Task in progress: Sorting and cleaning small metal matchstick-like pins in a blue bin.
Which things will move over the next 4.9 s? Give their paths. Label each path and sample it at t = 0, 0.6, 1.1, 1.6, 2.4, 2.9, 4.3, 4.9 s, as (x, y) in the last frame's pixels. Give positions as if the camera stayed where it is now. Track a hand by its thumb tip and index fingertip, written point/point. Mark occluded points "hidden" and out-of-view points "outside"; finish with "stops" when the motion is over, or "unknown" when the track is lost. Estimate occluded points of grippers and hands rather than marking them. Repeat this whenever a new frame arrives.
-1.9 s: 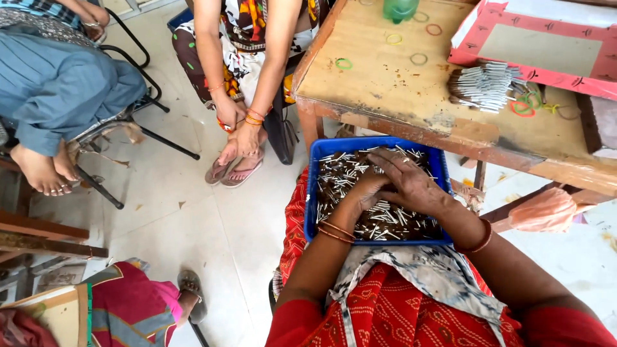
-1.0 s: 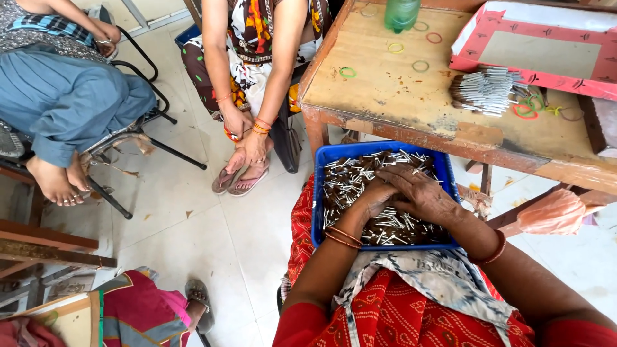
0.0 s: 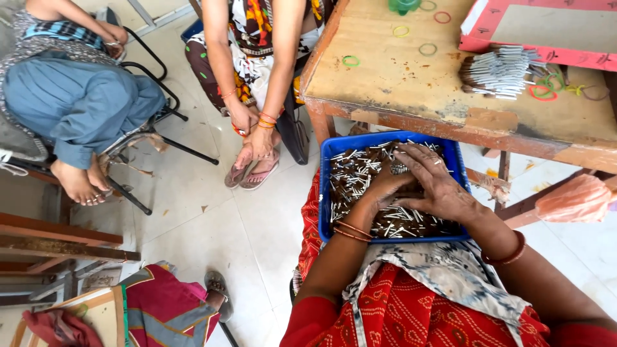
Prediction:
bunch of small metal pins with brown bristles: (398, 168) hidden hidden hidden (389, 178) (387, 179) (392, 178) hidden
left hand: (416, 173)/(409, 153) (436, 190)/(439, 178) (479, 234)/(484, 228) (421, 177)/(423, 171) (407, 186)/(409, 167) (409, 183)/(408, 164) (413, 181)/(407, 160) (382, 153)/(404, 143)
right hand: (398, 201)/(394, 152) (333, 233)/(307, 210) (299, 254)/(289, 252) (385, 212)/(373, 169) (394, 204)/(384, 169) (392, 204)/(383, 170) (397, 211)/(385, 169) (398, 140)/(389, 138)

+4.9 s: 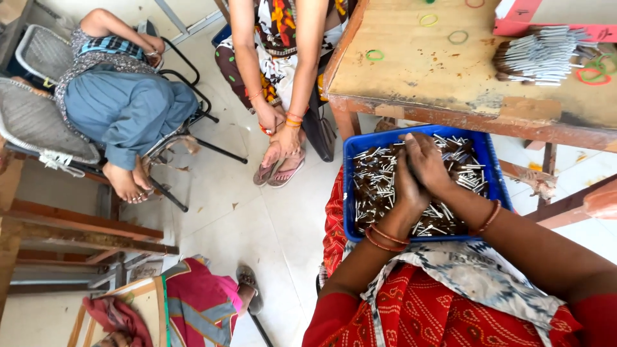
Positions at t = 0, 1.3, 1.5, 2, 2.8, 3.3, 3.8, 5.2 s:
left hand: (397, 152)/(420, 142) (384, 153)/(398, 139) (398, 155)/(416, 145) (386, 157)/(395, 140) (398, 157)/(411, 143) (381, 150)/(391, 132) (380, 154)/(391, 138) (378, 157)/(384, 138)
right hand: (412, 138)/(404, 136) (399, 159)/(394, 144) (407, 147)/(399, 134) (394, 168)/(390, 152) (405, 153)/(397, 139) (386, 164)/(383, 145) (391, 158)/(387, 139) (386, 170)/(380, 152)

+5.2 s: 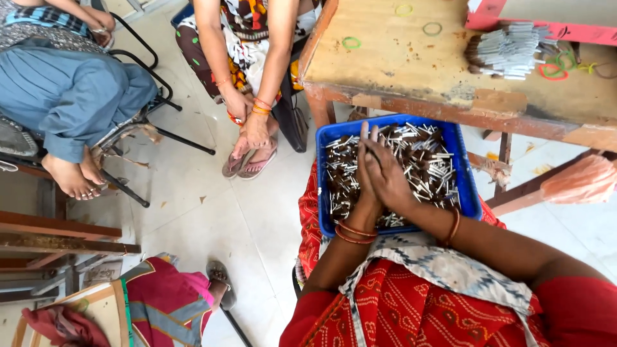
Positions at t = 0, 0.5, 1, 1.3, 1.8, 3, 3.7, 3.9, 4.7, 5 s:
left hand: (364, 141)/(370, 121) (378, 141)/(392, 129) (373, 141)/(379, 121) (366, 140)/(372, 122) (381, 138)/(397, 125) (363, 136)/(368, 118) (364, 139)/(371, 120) (356, 136)/(364, 117) (365, 136)/(373, 117) (362, 138)/(371, 121)
right hand: (373, 155)/(366, 136) (380, 137)/(372, 126) (379, 153)/(375, 136) (373, 152)/(373, 129) (388, 136)/(380, 120) (370, 143)/(368, 119) (373, 137)/(368, 118) (367, 146)/(362, 127) (373, 133)/(369, 111) (372, 125)/(368, 105)

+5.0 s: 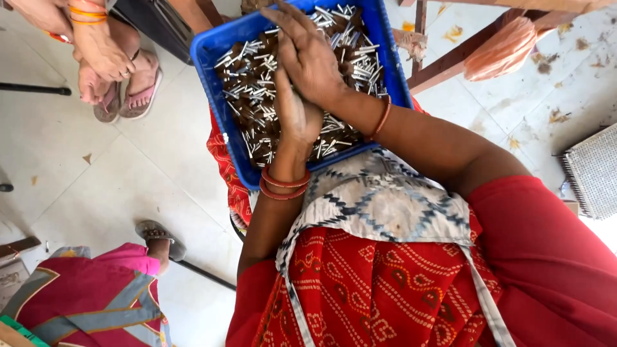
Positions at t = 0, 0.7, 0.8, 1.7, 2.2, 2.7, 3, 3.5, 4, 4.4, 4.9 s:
left hand: (273, 68)/(281, 40) (281, 71)/(291, 41) (287, 72)/(297, 43) (296, 66)/(307, 42) (281, 64)/(291, 34) (283, 71)/(297, 45) (272, 71)/(280, 43) (270, 71)/(281, 37) (269, 76)/(283, 50) (267, 77)/(287, 51) (273, 69)/(280, 42)
right hand: (280, 47)/(267, 16) (290, 58)/(279, 30) (287, 65)/(279, 34) (298, 60)/(285, 42) (287, 83)/(271, 62) (285, 61)/(268, 38) (281, 61)/(266, 34) (271, 61)/(274, 31) (286, 63)/(277, 29) (284, 62)/(273, 30) (283, 95)/(276, 56)

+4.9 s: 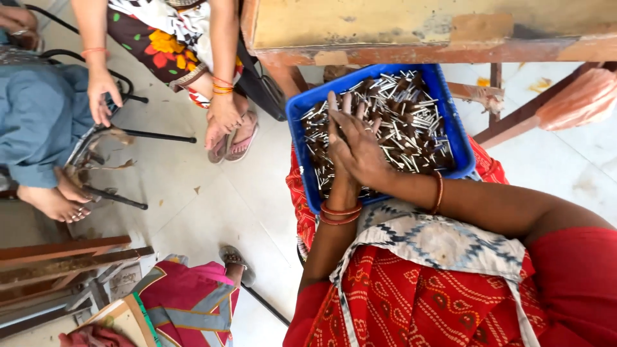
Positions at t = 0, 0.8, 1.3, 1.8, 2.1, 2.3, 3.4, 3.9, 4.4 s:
left hand: (329, 115)/(336, 94) (340, 111)/(355, 93) (334, 123)/(343, 100) (368, 110)/(381, 97) (344, 113)/(353, 93) (339, 114)/(346, 92) (341, 105)/(360, 87) (345, 114)/(367, 96) (345, 110)/(356, 87)
right hand: (337, 135)/(332, 106) (345, 101)/(338, 77) (354, 108)/(347, 88) (358, 100)/(349, 83) (347, 120)/(339, 98) (342, 127)/(337, 103) (345, 109)/(337, 88) (348, 108)/(342, 86) (357, 126)/(349, 105)

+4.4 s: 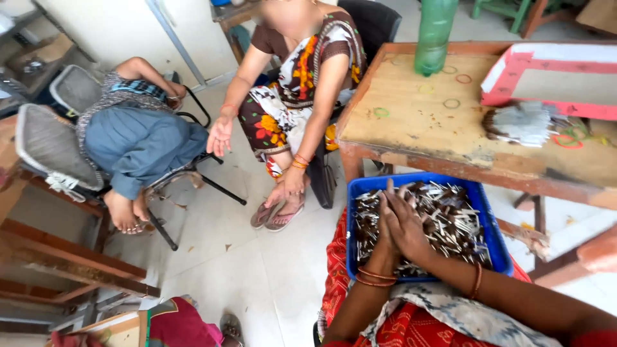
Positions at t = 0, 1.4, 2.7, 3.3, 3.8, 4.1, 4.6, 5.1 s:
bunch of small metal pins with brown bristles: hidden hidden hidden hidden (381, 206) (369, 207) (363, 211) (364, 217)
left hand: (379, 193)/(390, 179) (370, 192)/(378, 176) (384, 196)/(398, 187) (382, 194)/(397, 184) (390, 200)/(395, 198) (381, 206)/(384, 198) (376, 209)/(377, 202) (368, 220)/(369, 209)
right hand: (388, 206)/(384, 189) (377, 200)/(370, 185) (389, 190)/(388, 176) (384, 181)/(383, 167) (420, 186)/(400, 189) (423, 187)/(399, 188) (395, 201)/(391, 191) (375, 216)/(372, 203)

